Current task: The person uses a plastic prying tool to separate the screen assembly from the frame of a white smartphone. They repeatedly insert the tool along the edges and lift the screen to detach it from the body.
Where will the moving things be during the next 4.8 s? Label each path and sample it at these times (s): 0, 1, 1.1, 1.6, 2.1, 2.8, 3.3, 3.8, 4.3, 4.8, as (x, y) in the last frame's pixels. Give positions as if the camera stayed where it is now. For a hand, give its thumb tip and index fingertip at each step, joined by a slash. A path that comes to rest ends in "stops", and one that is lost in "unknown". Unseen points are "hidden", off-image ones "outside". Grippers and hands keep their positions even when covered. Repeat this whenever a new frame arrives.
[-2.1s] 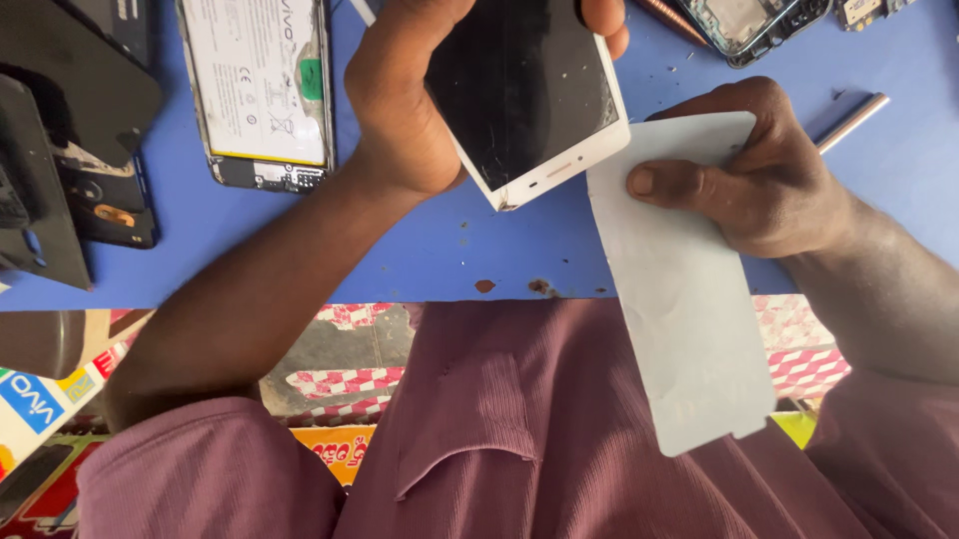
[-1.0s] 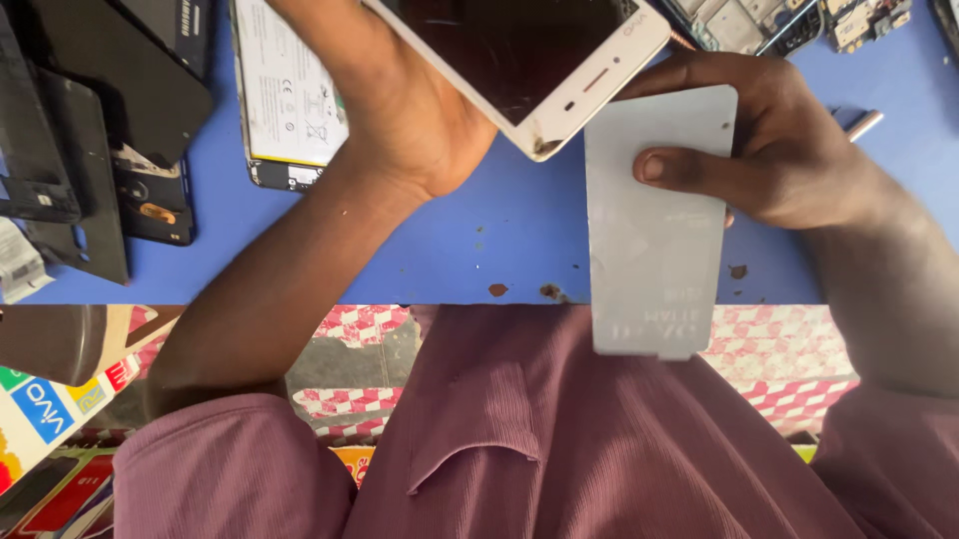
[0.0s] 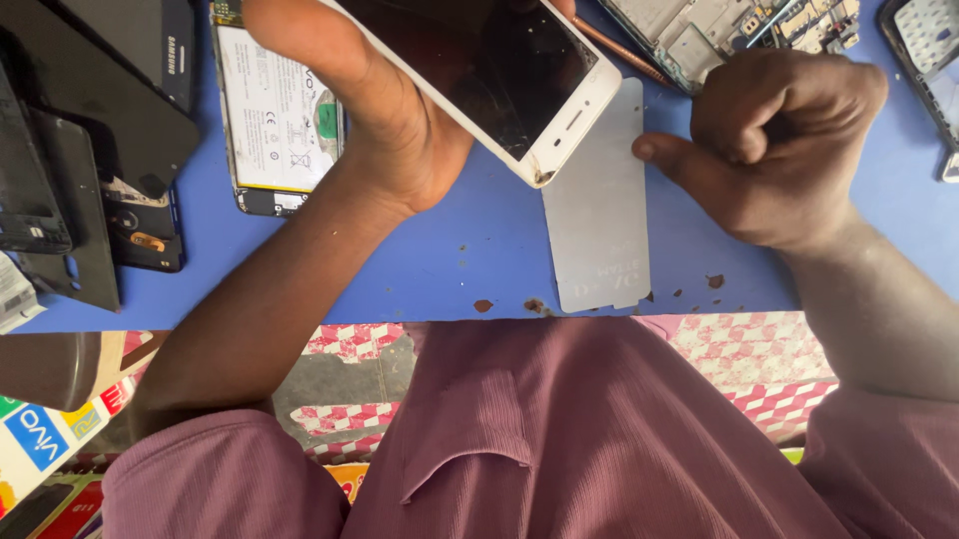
white smartphone with cracked screen: (472, 52) (485, 38) (484, 39) (465, 56) (464, 53) (464, 52) (490, 60) (499, 63) (469, 85) (512, 85)
thin grey plastic prying sheet: (596, 202) (597, 165) (597, 161) (599, 161) (606, 161) (637, 138) (734, 120) (719, 139) (735, 138) (716, 170)
left hand: (407, 38)/(518, 29) outside outside outside outside outside (432, 14)/outside (464, 23)/outside (399, 85)/outside (541, 192)/outside
right hand: (658, 142)/(729, 163) (571, 220)/(584, 144) (567, 217)/(584, 136) (571, 215)/(575, 144) (564, 218)/(576, 103) (631, 127)/(694, 63) (755, 112)/(820, 43) (734, 127)/(789, 37) (763, 138)/(771, 37) (746, 164)/outside

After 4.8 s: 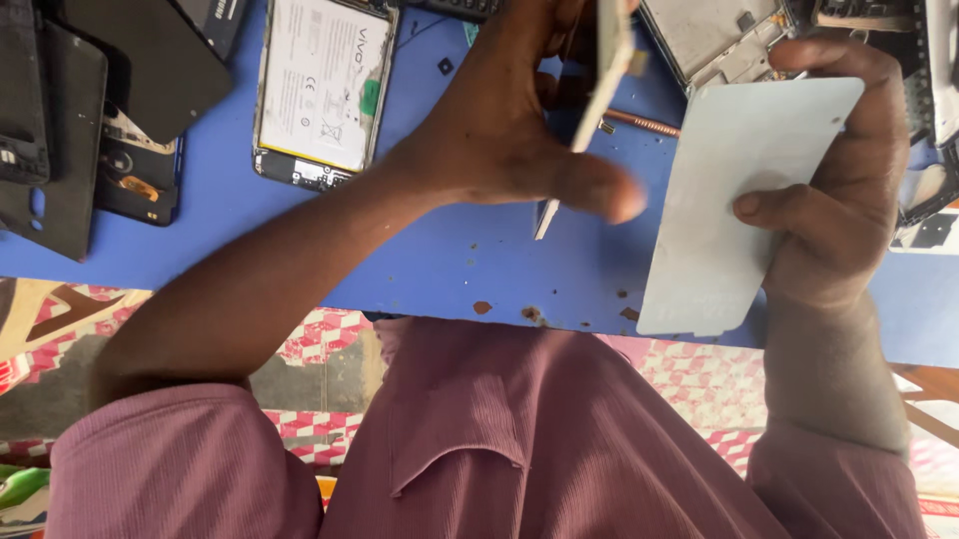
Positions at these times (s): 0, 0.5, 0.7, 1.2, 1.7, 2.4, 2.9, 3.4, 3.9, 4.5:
white smartphone with cracked screen: (595, 97) (555, 82) (549, 79) (522, 73) (524, 76) (531, 93) (548, 111) (534, 102) (545, 112) (553, 112)
thin grey plastic prying sheet: (734, 207) (696, 221) (683, 235) (665, 243) (666, 242) (588, 269) (578, 294) (566, 253) (582, 272) (590, 267)
left hand: (610, 195)/(619, 14) (547, 2)/(567, 3) outside/(567, 17) outside/(568, 5) outside/(568, 24) outside/(572, 36) (499, 29)/(594, 67) (446, 10)/(566, 61) (510, 13)/(583, 78) (512, 12)/(585, 75)
right hand: (760, 205)/(794, 73) (708, 203)/(722, 111) (690, 196)/(705, 125) (655, 193)/(668, 142) (655, 194)/(666, 136) (608, 222)/(610, 212) (597, 223)/(594, 219) (605, 213)/(584, 207) (607, 211)/(590, 206) (587, 228)/(573, 226)

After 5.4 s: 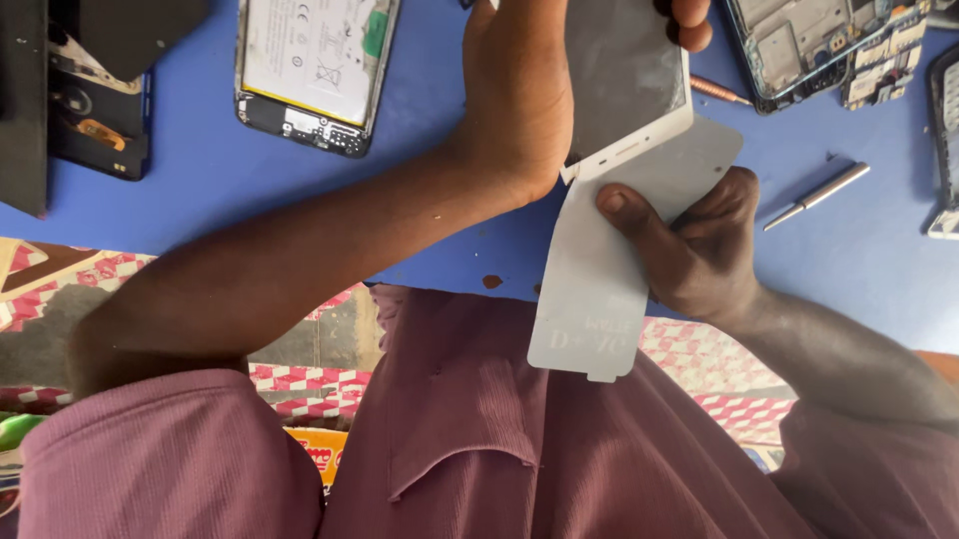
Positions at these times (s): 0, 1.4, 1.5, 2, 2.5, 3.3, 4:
white smartphone with cracked screen: (617, 57) (612, 87) (611, 87) (611, 92) (634, 100) (634, 96) (600, 63)
thin grey plastic prying sheet: (611, 243) (612, 280) (614, 283) (612, 287) (611, 281) (616, 284) (621, 214)
left hand: outside/(658, 21) (635, 33)/(652, 35) (637, 42)/(655, 36) (642, 70)/(658, 45) (657, 92)/(680, 52) (663, 85)/(674, 50) outside/(641, 49)
right hand: (613, 197)/(604, 196) (606, 222)/(594, 180) (608, 228)/(593, 178) (602, 228)/(587, 194) (605, 225)/(599, 200) (604, 231)/(586, 209) (653, 169)/(624, 158)

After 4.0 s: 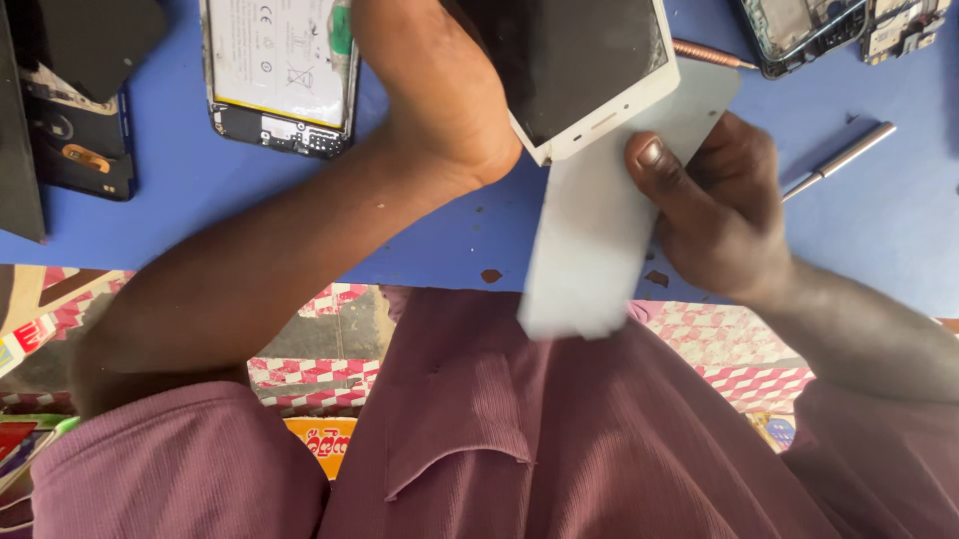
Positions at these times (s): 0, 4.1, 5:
white smartphone with cracked screen: (569, 37) hidden (644, 69)
thin grey plastic prying sheet: (611, 198) (683, 51) (691, 131)
right hand: (644, 147)/(612, 137) (730, 69)/(708, 87) (735, 52)/(764, 98)

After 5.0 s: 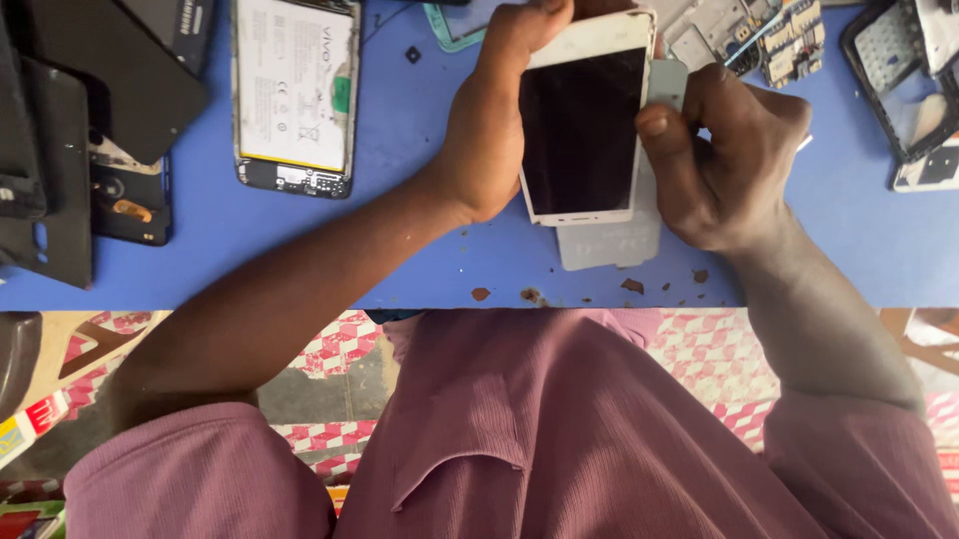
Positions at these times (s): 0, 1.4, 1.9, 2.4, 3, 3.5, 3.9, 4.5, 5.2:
white smartphone with cracked screen: (584, 123) (627, 149) (584, 96) (585, 85) (589, 83) (582, 84) (571, 75) (575, 90) (585, 89)
thin grey plastic prying sheet: (635, 168) (696, 174) (643, 137) (647, 128) (655, 114) (654, 117) (644, 111) (649, 119) (674, 129)
left hand: (533, 6)/(610, 39) (561, 42)/(622, 25) (589, 28)/(626, 15) (557, 24)/outside (567, 41)/outside (569, 66)/(581, 7) (519, 19)/outside (556, 41)/outside (543, 56)/outside
right hand: (655, 105)/(691, 138) (704, 57)/(732, 133) outside/(698, 77) outside/(672, 48) outside/(688, 44) outside/(673, 39) outside/(685, 53) outside/(687, 59) outside/(713, 40)

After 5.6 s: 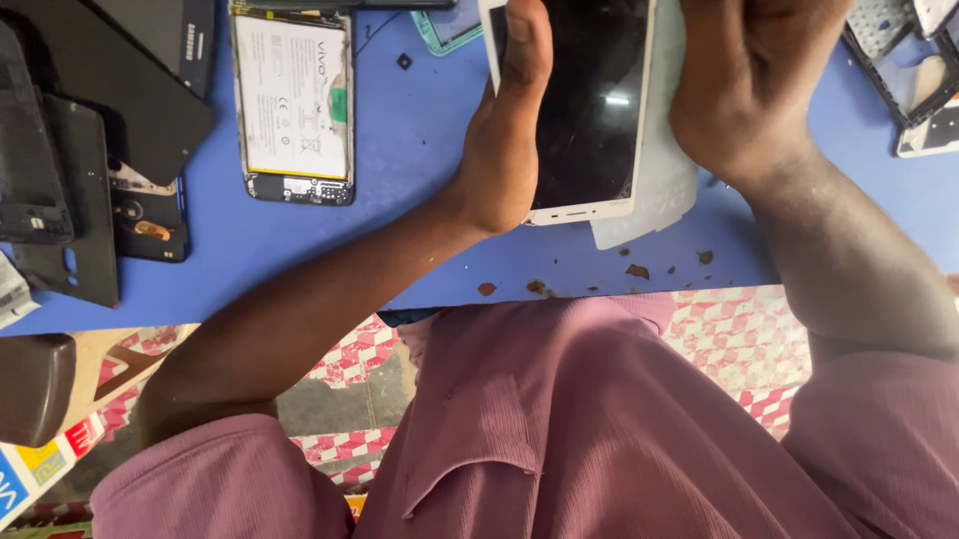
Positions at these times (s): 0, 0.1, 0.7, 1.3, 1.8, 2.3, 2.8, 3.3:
white smartphone with cracked screen: (577, 93) (576, 94) (575, 89) (578, 107) (575, 90) (548, 72) (553, 82) (554, 91)
thin grey plastic prying sheet: (655, 117) (657, 117) (674, 104) (673, 118) (667, 125) (666, 99) (662, 110) (667, 112)
left hand: (533, 54)/outside (532, 52)/(547, 3) (547, 79)/(546, 14) (552, 68)/(571, 33) (476, 2)/outside outside (457, 19)/outside (486, 66)/outside
right hand: outside/(724, 15) outside/(731, 1) outside/(754, 9) outside/(740, 25) outside/(700, 9) (676, 5)/(673, 32) outside/(688, 41) (691, 4)/(681, 33)

